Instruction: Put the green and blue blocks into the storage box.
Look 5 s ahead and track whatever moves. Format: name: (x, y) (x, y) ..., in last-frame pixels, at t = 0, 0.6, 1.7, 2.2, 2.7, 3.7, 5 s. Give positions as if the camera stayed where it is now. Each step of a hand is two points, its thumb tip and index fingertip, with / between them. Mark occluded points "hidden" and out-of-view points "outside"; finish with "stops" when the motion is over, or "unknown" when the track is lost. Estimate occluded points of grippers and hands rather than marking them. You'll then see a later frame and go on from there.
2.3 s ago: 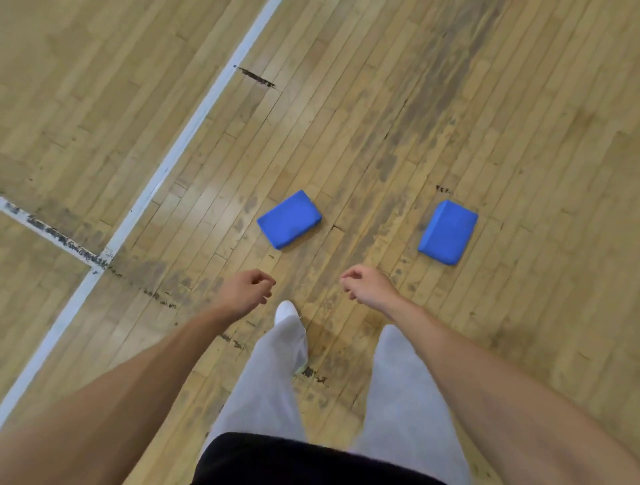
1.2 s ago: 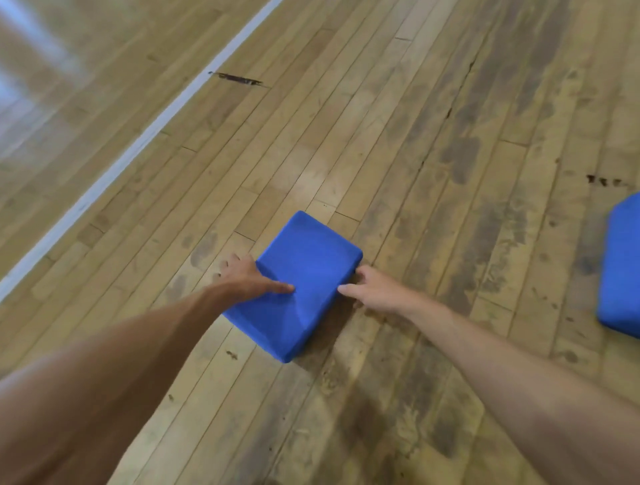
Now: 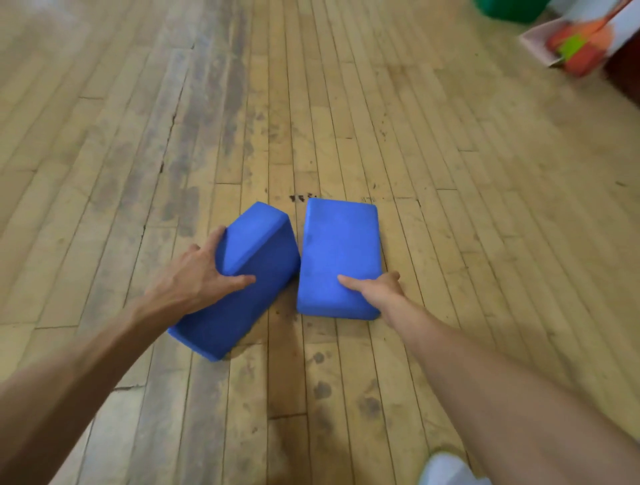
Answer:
blue foam block: (243, 278) (158, 320) hidden hidden hidden hidden hidden
blue foam block: (340, 258) (300, 266) hidden hidden hidden hidden hidden
left hand: (252, 278)/(223, 225) (175, 326)/(107, 289) unknown
right hand: (341, 275)/(386, 276) (287, 311)/(345, 266) unknown

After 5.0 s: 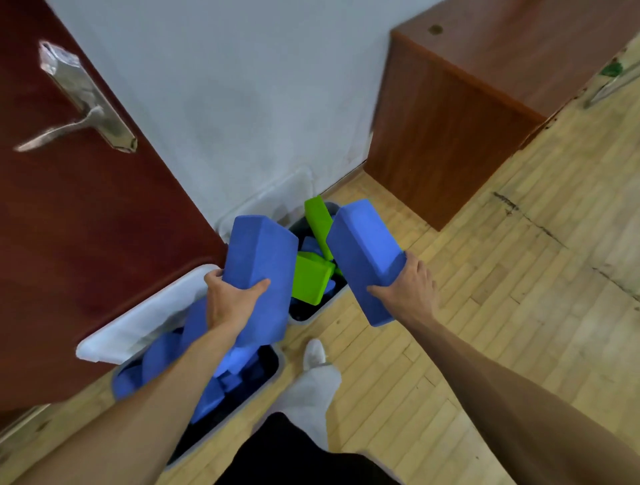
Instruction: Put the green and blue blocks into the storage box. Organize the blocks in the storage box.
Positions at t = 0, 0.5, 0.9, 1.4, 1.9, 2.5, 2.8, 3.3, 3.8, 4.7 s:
blue foam block: (260, 278) (279, 242) (281, 263) (281, 268) stops
blue foam block: (366, 260) (334, 226) (315, 239) stops
stack of two blue foam blocks: (213, 331) (213, 331) (213, 331) (213, 331) (213, 331) (213, 331) (213, 331) (213, 331) (221, 339) (219, 343)
left hand: (268, 278)/(228, 272) (268, 229)/(253, 246) (265, 268)/(262, 277) (285, 282)/(266, 279) (284, 281)/(287, 280) (242, 364)/(248, 363) (185, 434)/(194, 427) (180, 395)/(175, 383) (190, 357)/(190, 355) (205, 370)/(209, 357)
right hand: (369, 284)/(406, 251) (337, 223)/(359, 218) (325, 232)/(336, 231) (319, 247)/(329, 230) (332, 253)/(331, 249) (298, 320)/(297, 325) (245, 376)/(242, 374) (223, 349)/(228, 347) (220, 344)/(227, 326) (234, 350)/(231, 338)

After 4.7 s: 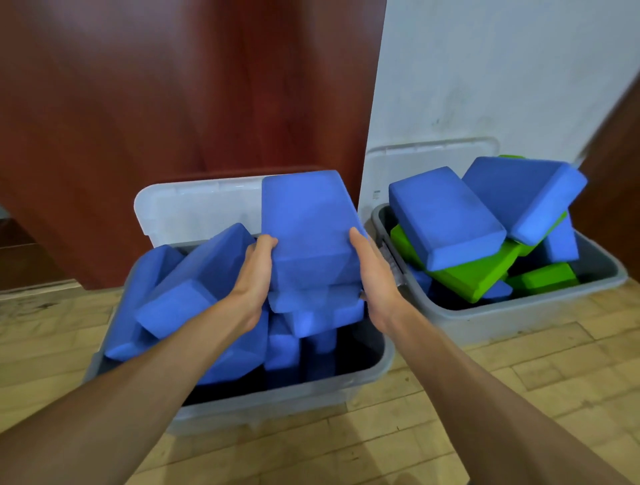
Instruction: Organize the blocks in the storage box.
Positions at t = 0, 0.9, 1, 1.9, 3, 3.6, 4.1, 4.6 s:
stack of two blue foam blocks: (312, 240) (383, 237) (383, 238) (381, 243) (372, 257) stops
blue foam block: (325, 317) (325, 317) (325, 317) (325, 317) (319, 297) (270, 246) (376, 172) (407, 201)
left hand: (280, 238)/(289, 248) (373, 236)/(361, 245) (374, 238)/(357, 248) (323, 328)/(317, 286) (314, 304)/(288, 293) (248, 235)/(228, 224) (345, 181)/(330, 196) (346, 212)/(351, 227)
right hand: (348, 229)/(343, 226) (437, 227)/(434, 234) (436, 229)/(434, 236) (413, 233)/(454, 228) (351, 279)/(349, 286) (314, 290)/(323, 299) (403, 203)/(421, 192) (438, 225)/(467, 197)

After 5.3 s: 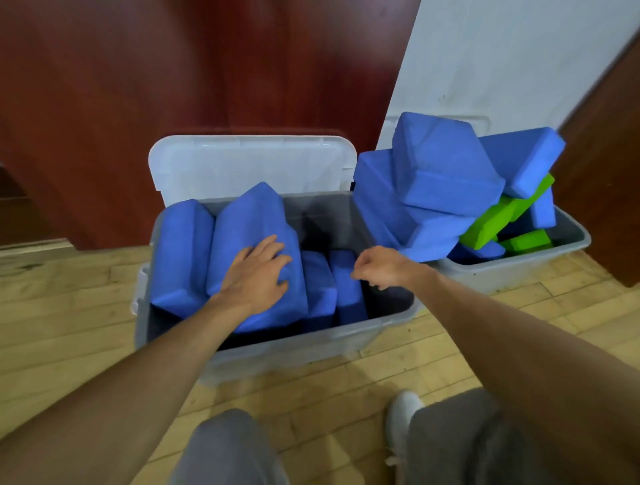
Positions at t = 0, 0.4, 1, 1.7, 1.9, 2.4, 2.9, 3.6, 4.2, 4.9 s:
blue foam block: (347, 287) (349, 285) (352, 271) (361, 280) (367, 280) (380, 280) (382, 271) (374, 270) stops
blue foam block: (280, 298) (280, 298) (280, 298) (280, 298) (280, 298) (280, 298) (280, 298) (280, 298) (263, 277) (277, 269)
blue foam block: (245, 235) (245, 235) (245, 235) (245, 235) (245, 235) (245, 235) (245, 235) (253, 238) (216, 239) (216, 231)
left hand: (286, 275)/(289, 255) (307, 266)/(299, 255) (306, 268)/(290, 264) (342, 281)/(336, 263) (357, 267)/(333, 245) (363, 286)/(350, 275) (325, 254)/(337, 250) (289, 264)/(273, 227) (237, 251)/(207, 221) (277, 273)/(280, 257)
right hand: (352, 274)/(362, 276) (351, 300)/(365, 293) (341, 297)/(370, 274) (368, 276)/(369, 263) (374, 285)/(367, 262) (383, 291)/(388, 289) (363, 277)/(355, 275) (306, 284)/(324, 285) (264, 289)/(290, 254) (308, 287)/(288, 269)

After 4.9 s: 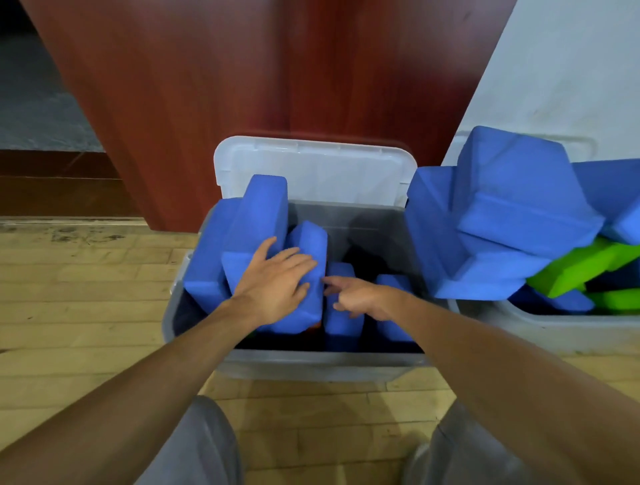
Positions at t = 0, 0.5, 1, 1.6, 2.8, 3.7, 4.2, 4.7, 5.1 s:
blue foam block: (342, 305) (340, 299) (361, 307) (360, 316) stops
blue foam block: (302, 278) (297, 278) (297, 278) (297, 276) (297, 273) (364, 240) (369, 226) (368, 224) (364, 222)
blue foam block: (256, 230) (257, 227) (257, 228) (257, 227) (262, 235) (287, 255) (285, 250) stops
left hand: (302, 282)/(310, 266) (297, 293)/(308, 286) (298, 293)/(316, 283) (292, 293)/(294, 295) (269, 279)/(242, 226) (320, 259)/(310, 230) (364, 221)/(345, 216) (356, 215)/(347, 212) (367, 212)/(349, 214)
right hand: (335, 303)/(319, 279) (319, 312)/(347, 288) (341, 268)/(358, 269) (348, 314)/(355, 275) (288, 299)/(313, 257) (346, 204)/(378, 196) (371, 210)/(398, 190) (371, 206)/(390, 199) (383, 210)/(375, 220)

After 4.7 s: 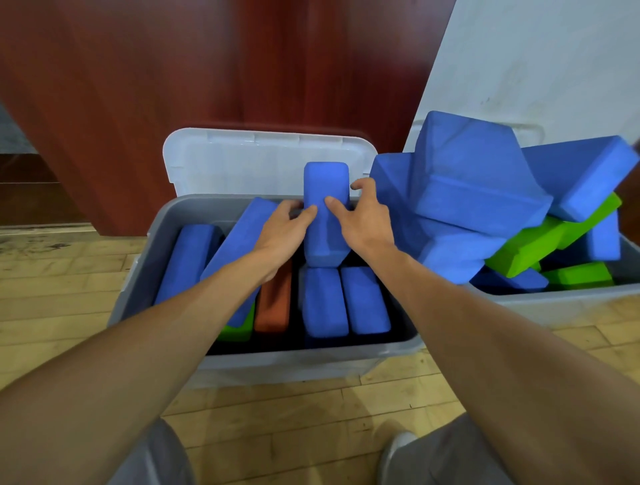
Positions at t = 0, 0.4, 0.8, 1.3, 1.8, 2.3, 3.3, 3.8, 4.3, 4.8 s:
blue foam block: (326, 213) (322, 212) (317, 217) (315, 230) (301, 230) stops
blue foam block: (240, 250) (240, 250) (240, 250) (240, 250) (243, 253) (183, 230) (182, 231) (188, 230) stops
orange foam block: (274, 300) (274, 300) (274, 300) (274, 300) (274, 300) (254, 288) (256, 310) (264, 315) (289, 321) (288, 308)
left hand: (314, 205)/(305, 203) (325, 201)/(308, 205) (315, 210)/(311, 221) (310, 247)/(308, 256) (251, 285)/(231, 238) (191, 235)/(164, 202) (194, 242)/(165, 206) (199, 245)/(171, 209) (204, 246)/(176, 210) (206, 245)/(172, 206)
right hand: (328, 195)/(348, 187) (342, 198)/(335, 210) (332, 204)/(334, 200) (330, 239)/(329, 240) (292, 272)/(288, 272) (277, 292)/(280, 300) (237, 273)/(262, 264) (239, 295)/(259, 262) (264, 292)/(276, 266) (297, 265)/(303, 264)

